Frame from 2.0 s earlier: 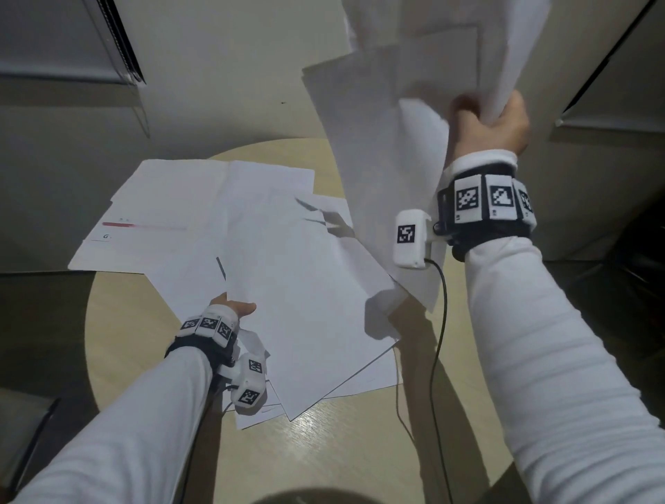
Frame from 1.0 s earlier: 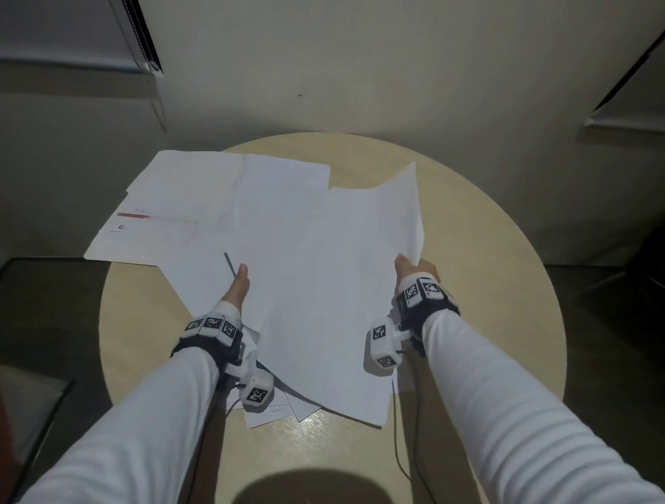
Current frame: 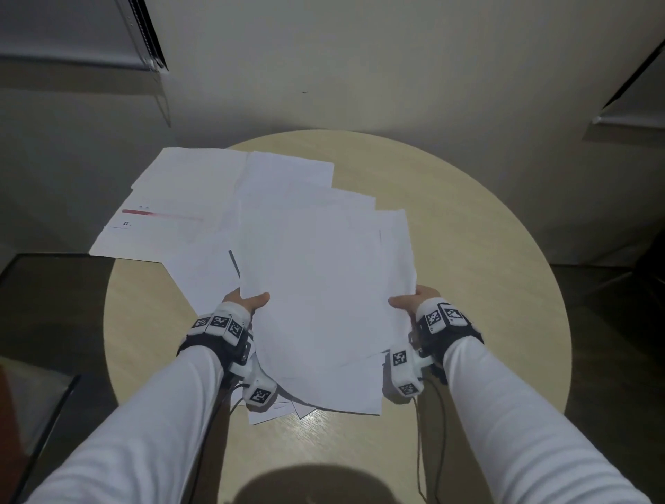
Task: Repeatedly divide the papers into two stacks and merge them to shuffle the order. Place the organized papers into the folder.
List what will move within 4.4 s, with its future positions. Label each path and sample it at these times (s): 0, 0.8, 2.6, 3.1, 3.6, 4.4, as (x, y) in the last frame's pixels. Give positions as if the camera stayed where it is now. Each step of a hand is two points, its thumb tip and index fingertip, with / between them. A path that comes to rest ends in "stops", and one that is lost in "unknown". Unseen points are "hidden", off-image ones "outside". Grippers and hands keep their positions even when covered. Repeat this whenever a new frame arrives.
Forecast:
stack of white papers: (324, 296) (318, 256) (343, 160) (340, 179) (337, 198) (331, 197)
left hand: (269, 297)/(262, 296) (272, 268)/(265, 251) (285, 208)/(271, 200) unknown
right hand: (390, 301)/(397, 298) (381, 270)/(391, 259) (381, 215)/(388, 214) unknown

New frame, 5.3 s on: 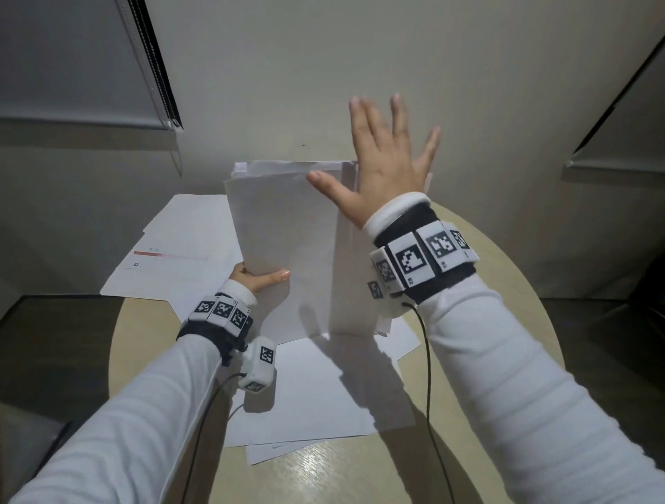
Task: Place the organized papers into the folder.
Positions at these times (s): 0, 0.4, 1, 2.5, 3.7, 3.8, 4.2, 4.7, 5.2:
stack of white papers: (312, 249) (312, 247) (314, 259) (333, 246) (338, 241) (338, 243) (341, 242) (340, 274) (344, 218)
left hand: (285, 272)/(273, 264) (294, 282)/(284, 268) (295, 286)/(271, 262) (297, 299)/(283, 290) (270, 224)/(271, 206) (259, 218)/(199, 175) (270, 255)/(254, 247) (276, 296)/(254, 291) (289, 259)/(287, 254)
right hand: (309, 170)/(352, 101) (302, 194)/(351, 134) (258, 221)/(274, 145) (359, 300)/(375, 291) (396, 228)/(397, 224) (402, 236)/(403, 228) (409, 262)/(414, 261) (398, 303)/(420, 303) (399, 253)/(466, 267)

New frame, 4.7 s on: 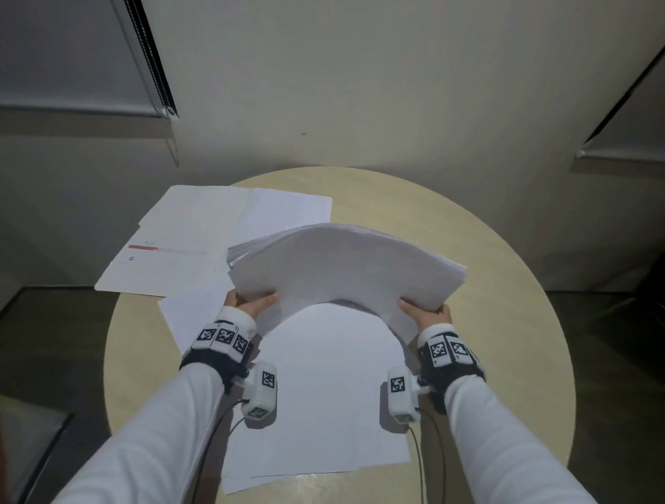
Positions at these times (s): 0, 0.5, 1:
stack of white papers: (341, 270) (345, 213) (371, 190)
left hand: (274, 293)/(252, 287) (288, 256)/(285, 250) (268, 239)/(245, 221)
right hand: (402, 301)/(424, 300) (403, 249)/(473, 264) (381, 245)/(387, 238)

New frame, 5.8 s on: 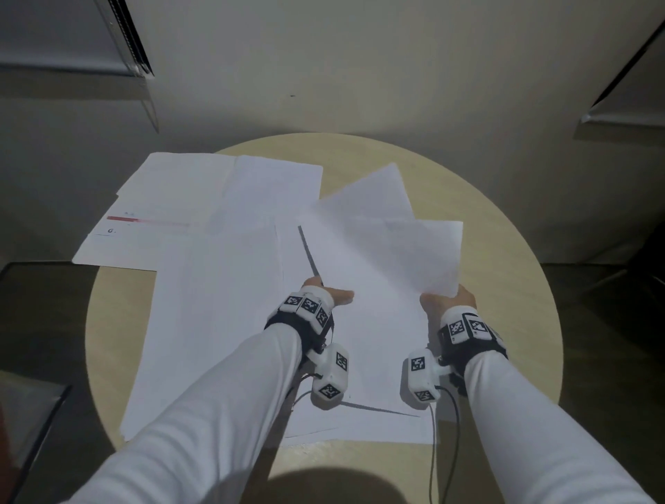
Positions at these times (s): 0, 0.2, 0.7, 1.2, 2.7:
bunch of loose white sheets: (374, 291) (378, 253) (322, 260) (330, 272) (344, 284)
left hand: (348, 280)/(326, 283) (350, 270)/(340, 263) (258, 256)/(252, 260) (254, 286)/(254, 292) (276, 240)/(289, 265)
right hand: (431, 299)/(433, 295) (417, 270)/(426, 265) (399, 288)/(416, 284) (406, 288)/(410, 289) (409, 275)/(408, 262)

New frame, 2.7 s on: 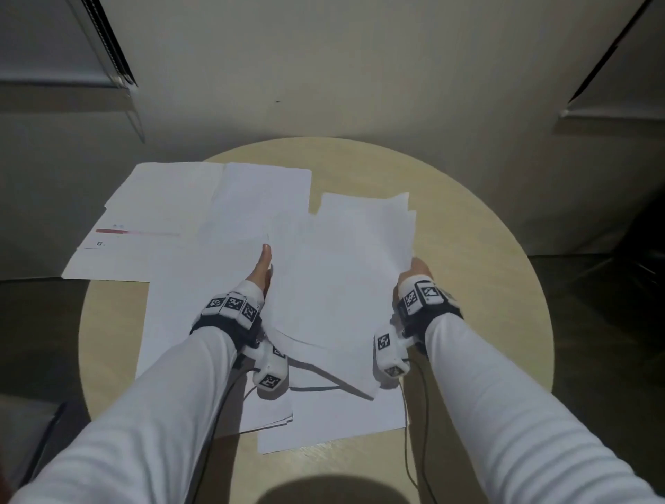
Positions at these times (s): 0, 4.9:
left hand: (267, 246)/(281, 270) (261, 287)/(265, 293)
right hand: (401, 274)/(399, 261) (398, 285)/(400, 279)

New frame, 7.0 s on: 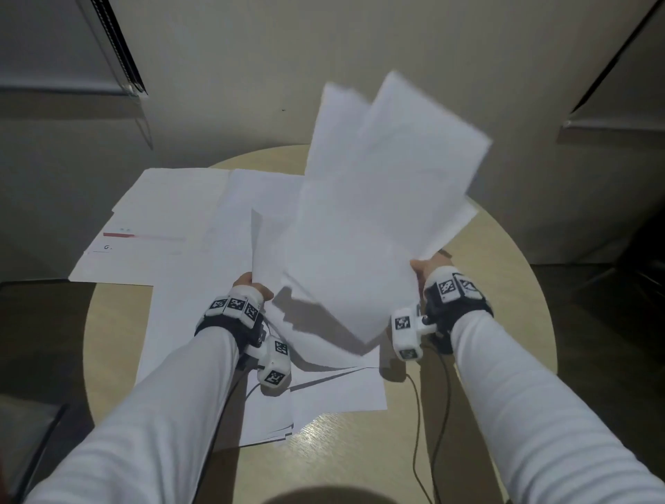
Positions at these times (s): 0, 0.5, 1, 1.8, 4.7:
bunch of loose white sheets: (364, 229) (333, 294) (359, 215) (365, 181) (249, 305)
left hand: (268, 295)/(261, 283) (291, 299)/(278, 270) (317, 242)/(303, 220) (311, 221)/(282, 206) (201, 318)/(196, 310)
right hand: (419, 260)/(429, 263) (383, 304)/(383, 291) (398, 238)/(408, 231) (394, 236)/(408, 237) (273, 316)/(303, 308)

